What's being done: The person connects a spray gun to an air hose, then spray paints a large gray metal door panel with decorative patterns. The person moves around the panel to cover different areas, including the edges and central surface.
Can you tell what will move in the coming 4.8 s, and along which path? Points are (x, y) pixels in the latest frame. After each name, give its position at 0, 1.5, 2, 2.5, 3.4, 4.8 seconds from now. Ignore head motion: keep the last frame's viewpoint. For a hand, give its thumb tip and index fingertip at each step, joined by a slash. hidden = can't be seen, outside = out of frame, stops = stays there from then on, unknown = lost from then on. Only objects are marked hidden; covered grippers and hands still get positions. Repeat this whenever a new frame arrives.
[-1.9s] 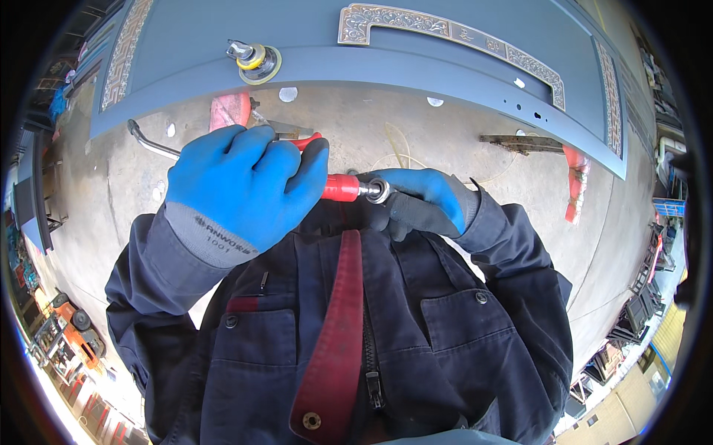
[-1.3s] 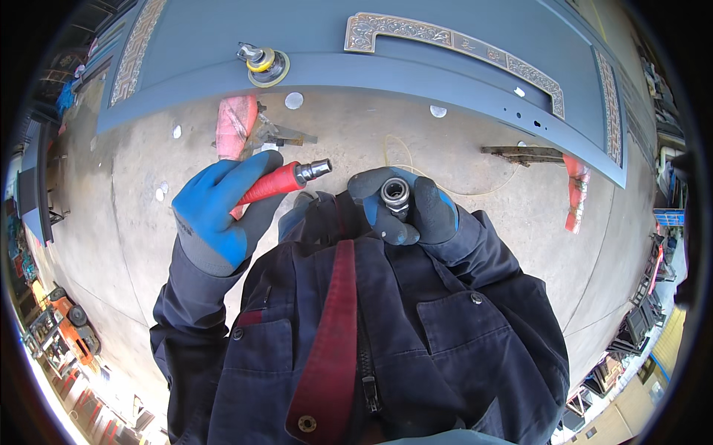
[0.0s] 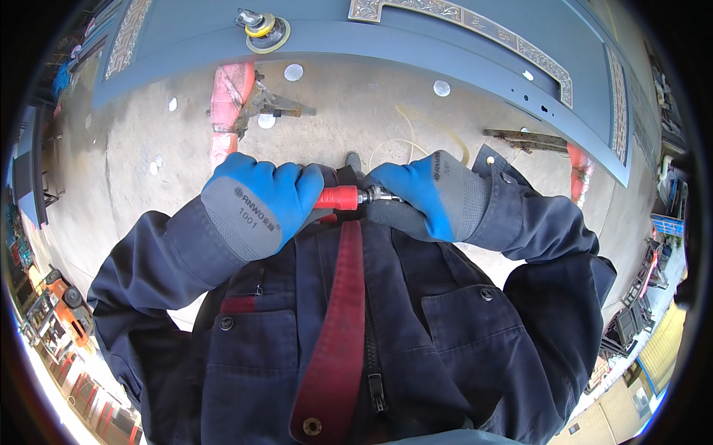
red air spray gun with metal nozzle: (332, 198) (183, 252) (175, 286) (127, 217) (111, 106) (121, 20)
yellowish air hose with metal coupler: (381, 195) hidden (214, 298) (165, 246) (113, 165) (101, 67)
left hand: (303, 208)/(306, 171) (218, 246)/(219, 227) (167, 341)/(155, 333) (135, 292)/(129, 286) (65, 178)/(65, 170) (69, 75)/(74, 68)
right hand: (380, 212)/(377, 190) (227, 263)/(223, 272) (180, 295)/(186, 295) (126, 230)/(136, 225) (103, 121)/(116, 121) (116, 21)/(122, 27)

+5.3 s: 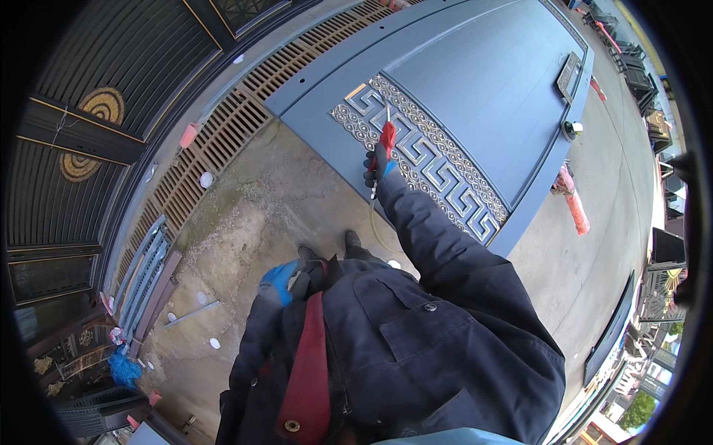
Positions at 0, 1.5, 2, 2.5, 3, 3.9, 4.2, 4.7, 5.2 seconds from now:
red air spray gun with metal nozzle: (388, 136) (408, 167) (385, 178) (410, 232) (468, 253) (453, 303) (462, 288) (371, 162) (388, 129)
yellowish air hose with metal coupler: (374, 228) hidden hidden (428, 291) (410, 291) (434, 295) hidden hidden hidden
left hand: (303, 280)/(299, 262) (291, 212)/(296, 196) (360, 193)/(373, 179) (317, 191)/(333, 180) (288, 192)/(299, 183) (305, 197)/(318, 188) (305, 195)/(315, 183) (291, 192)/(298, 182) (290, 192)/(297, 181)
right hand: (378, 144)/(366, 157) (399, 179)/(398, 191) (381, 195)/(382, 200) (400, 242)/(396, 247) (457, 249)/(444, 255) (441, 299)/(427, 306) (451, 285)/(439, 301) (363, 170)/(359, 192) (375, 135)/(366, 152)

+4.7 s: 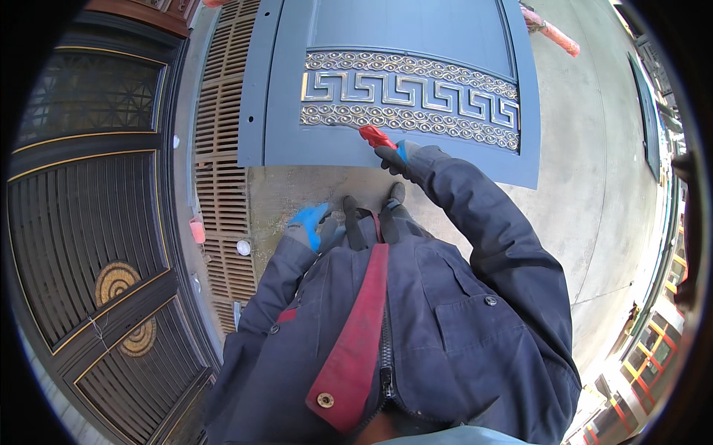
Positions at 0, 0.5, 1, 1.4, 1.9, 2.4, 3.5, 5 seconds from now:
red air spray gun with metal nozzle: (375, 137) (363, 96) (383, 85) (498, 147) (463, 137) (437, 71) (543, 123) outside
left hand: (336, 222)/(332, 207) (334, 220)/(330, 205) (323, 220)/(319, 205) (334, 211)/(334, 193) (372, 208)/(372, 191) (439, 223)/(432, 208) (481, 252)/(475, 240) (534, 120)/(521, 115)
right hand: (376, 151)/(387, 169) (358, 111)/(362, 130) (378, 98)/(379, 115) (490, 157)/(481, 170) (461, 151)/(457, 159) (433, 79)/(426, 101) (542, 133)/(540, 142) outside

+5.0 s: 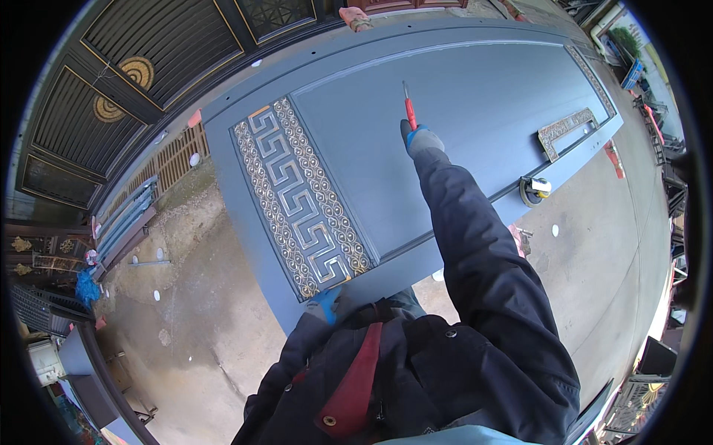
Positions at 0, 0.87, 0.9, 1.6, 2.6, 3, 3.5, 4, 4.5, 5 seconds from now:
red air spray gun with metal nozzle: (410, 112) (478, 187) (493, 191) (493, 342) (616, 312) (624, 266) (590, 206) (566, 183) (566, 180) (576, 164)
yellowish air hose with metal coupler: hidden (475, 271) (475, 271) hidden (592, 340) (613, 311) (598, 258) (594, 231) (590, 221) (594, 213)
left hand: (347, 301)/(345, 286) (361, 293)/(363, 277) (363, 295)/(365, 280) (442, 340)/(442, 328) (584, 347)/(587, 334) (614, 301)/(611, 301) (594, 241)/(592, 243) (584, 222)/(581, 218) (580, 210)/(576, 209) (574, 201)/(568, 198)
right hand: (403, 122)/(415, 137) (457, 207)/(457, 216) (465, 208)/(462, 219) (489, 356)/(478, 343) (611, 318)/(609, 313) (626, 277)/(614, 267) (593, 218)/(581, 216) (572, 195)/(564, 192) (572, 190)/(568, 190) (578, 172)/(575, 173)

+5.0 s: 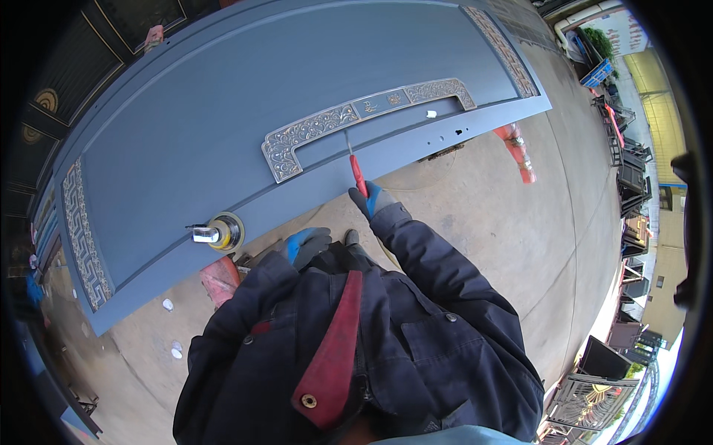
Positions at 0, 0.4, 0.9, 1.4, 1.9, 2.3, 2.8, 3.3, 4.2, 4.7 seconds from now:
red air spray gun with metal nozzle: (358, 175) (412, 138) (446, 135) (428, 161) (432, 168) (458, 158) (450, 157) (330, 81) (140, 138) (111, 144)
yellowish air hose with metal coupler: (388, 254) (422, 217) (462, 207) (465, 221) (457, 226) (451, 229) (425, 218) (351, 165) (244, 179) (201, 188)
left hand: (320, 241)/(326, 232) (348, 212)/(351, 205) (377, 188)/(376, 183) (378, 187)/(378, 184) (357, 199)/(359, 193) (328, 215)/(329, 206) (319, 228)/(318, 215) (297, 232)/(295, 221) (309, 259)/(304, 254) (195, 274)/(187, 274)
right hand: (352, 189)/(360, 187) (406, 149)/(406, 152) (441, 146)/(439, 154) (438, 165)/(436, 171) (433, 172)/(434, 169) (445, 165)/(445, 174) (429, 159)/(427, 165) (314, 89)/(324, 106) (145, 157)/(165, 152) (112, 160)/(131, 154)

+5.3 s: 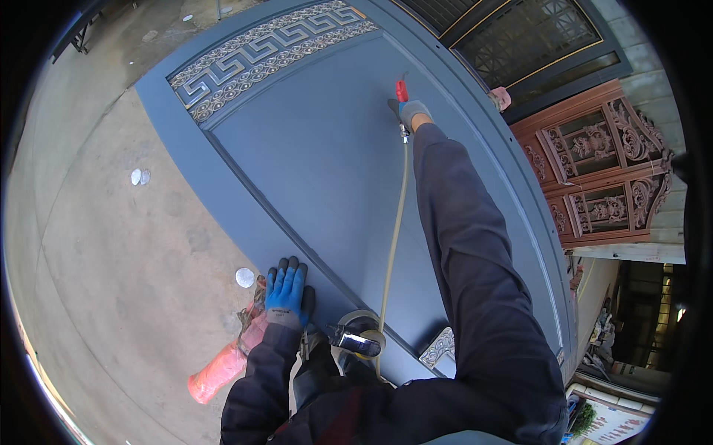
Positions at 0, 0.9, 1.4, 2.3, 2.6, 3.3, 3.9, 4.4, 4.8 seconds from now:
red air spray gun with metal nozzle: (401, 92) (394, 72) (382, 58) (400, 65) (406, 73) (460, 149) (519, 250) (502, 225) (473, 159)
yellowish air hose with metal coupler: (394, 239) (391, 219) (387, 208) (390, 213) (386, 213) (410, 275) (447, 328) (445, 317) (398, 264)
left hand: (308, 289)/(302, 264) (308, 294)/(301, 269) (310, 295)/(303, 270) (310, 296)/(302, 271) (308, 297)/(299, 271) (301, 288)/(295, 263) (286, 273)/(283, 250) (284, 261)/(282, 247) (309, 252)/(303, 232)
right hand: (383, 99)/(395, 116) (383, 84)/(390, 98) (373, 72)/(378, 84) (390, 79)/(394, 91) (394, 86)/(398, 96) (448, 159)/(449, 173) (507, 253)/(502, 260) (494, 226)/(486, 234) (467, 154)/(454, 159)

